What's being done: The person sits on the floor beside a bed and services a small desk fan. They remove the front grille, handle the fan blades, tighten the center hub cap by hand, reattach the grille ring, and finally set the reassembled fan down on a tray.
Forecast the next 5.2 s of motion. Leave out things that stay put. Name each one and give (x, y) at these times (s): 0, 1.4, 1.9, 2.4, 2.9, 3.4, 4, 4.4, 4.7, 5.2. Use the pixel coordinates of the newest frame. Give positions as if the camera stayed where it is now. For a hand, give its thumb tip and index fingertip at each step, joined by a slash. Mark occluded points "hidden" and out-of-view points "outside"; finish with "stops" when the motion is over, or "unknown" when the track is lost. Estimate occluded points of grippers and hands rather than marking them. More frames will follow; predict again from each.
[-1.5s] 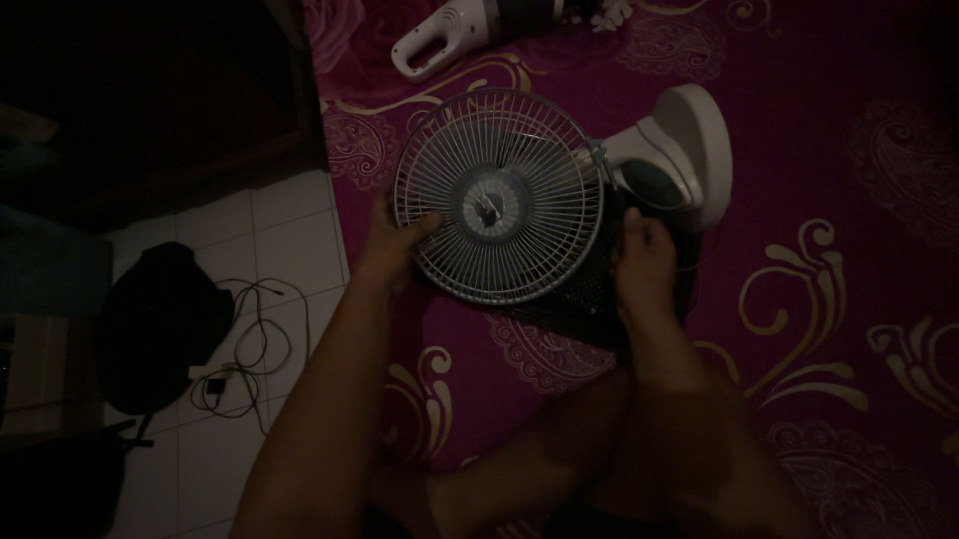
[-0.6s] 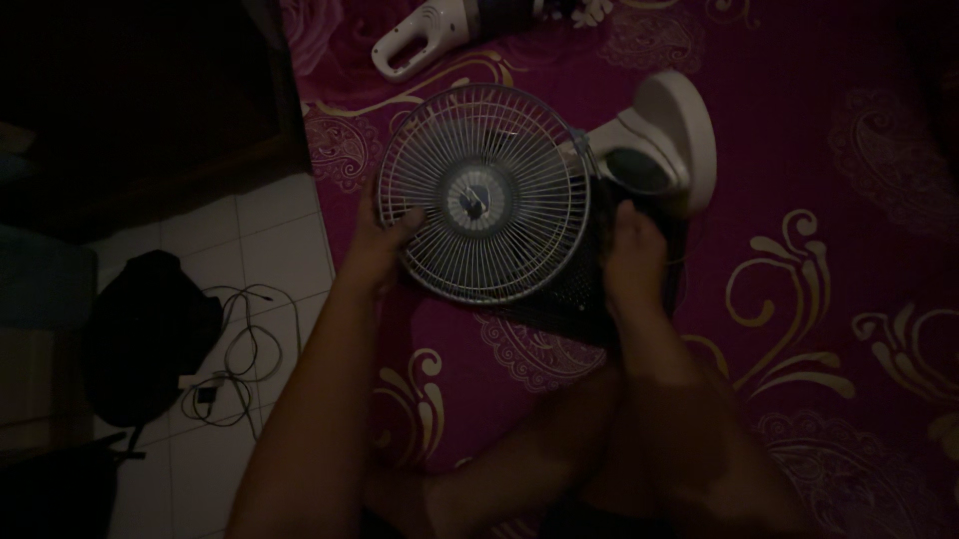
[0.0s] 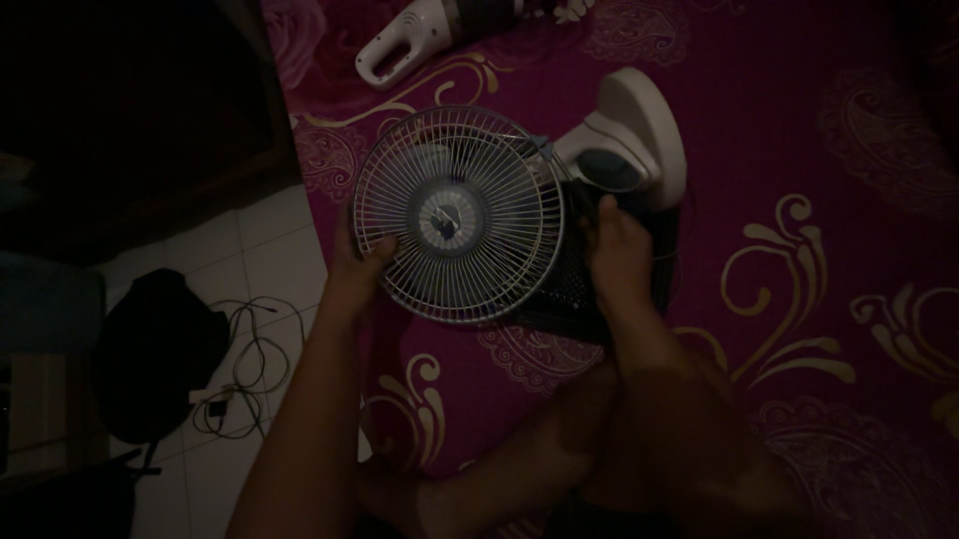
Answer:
dark-handled screwdriver: (586, 192) (587, 193) (585, 192) (584, 196) (589, 197) (592, 194) (587, 192) (587, 197) (571, 195) (564, 201)
left hand: (398, 235)/(350, 196) (401, 234)/(353, 200) (403, 237)/(355, 200) (402, 236)/(355, 200) (400, 237)/(353, 201) (405, 229)/(352, 190) (411, 217)/(343, 178) (567, 205)/(523, 133) (553, 212)/(516, 131) (547, 217)/(517, 129)
right hand: (603, 202)/(586, 215) (605, 201)/(597, 210) (599, 205)/(595, 212) (591, 207)/(597, 205) (594, 208)/(600, 210) (596, 207)/(610, 201) (592, 203)/(601, 203) (593, 201)/(607, 202) (575, 206)/(593, 213) (572, 205)/(576, 214)

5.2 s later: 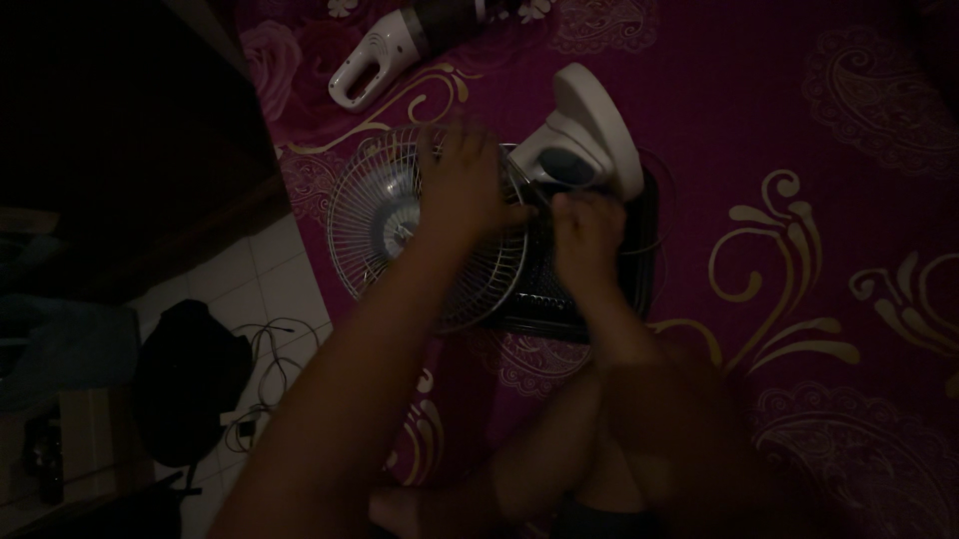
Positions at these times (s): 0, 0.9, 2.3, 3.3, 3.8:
left hand: (527, 218)/(487, 133) (528, 227)/(485, 141) (527, 234)/(490, 136) (524, 238)/(492, 143) (436, 213)/(381, 173)
right hand: (553, 202)/(560, 211) (560, 210)/(559, 229) (543, 217)/(562, 215) (555, 207)/(551, 228) (562, 201)/(551, 233)

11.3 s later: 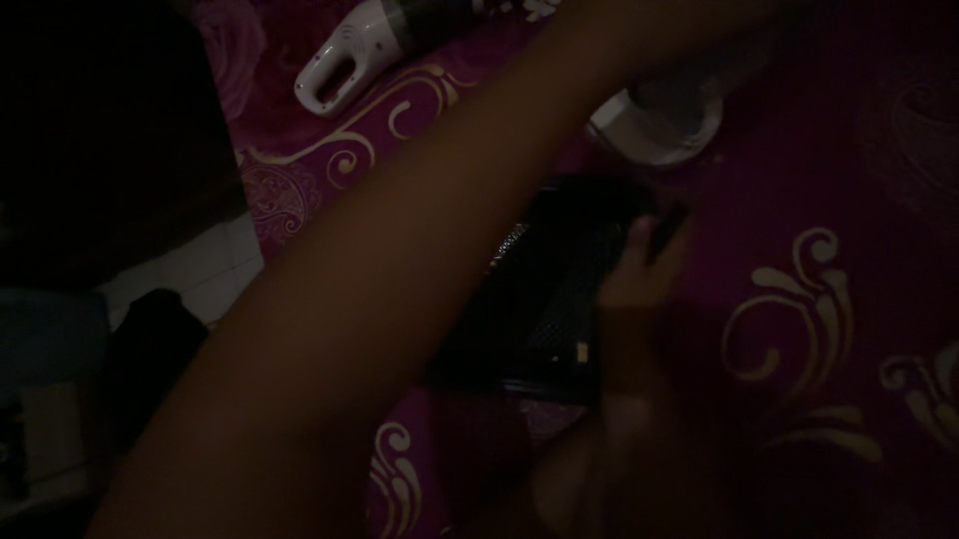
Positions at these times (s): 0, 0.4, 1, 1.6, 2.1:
small white desk fan: hidden (685, 72) (661, 57) (689, 50) (465, 73)
dark-handled screwdriver: (664, 232) (596, 225) (565, 231) (558, 236) (567, 226)
right hand: (640, 216)/(678, 204) (579, 233)/(594, 222) (549, 242)/(557, 233) stops

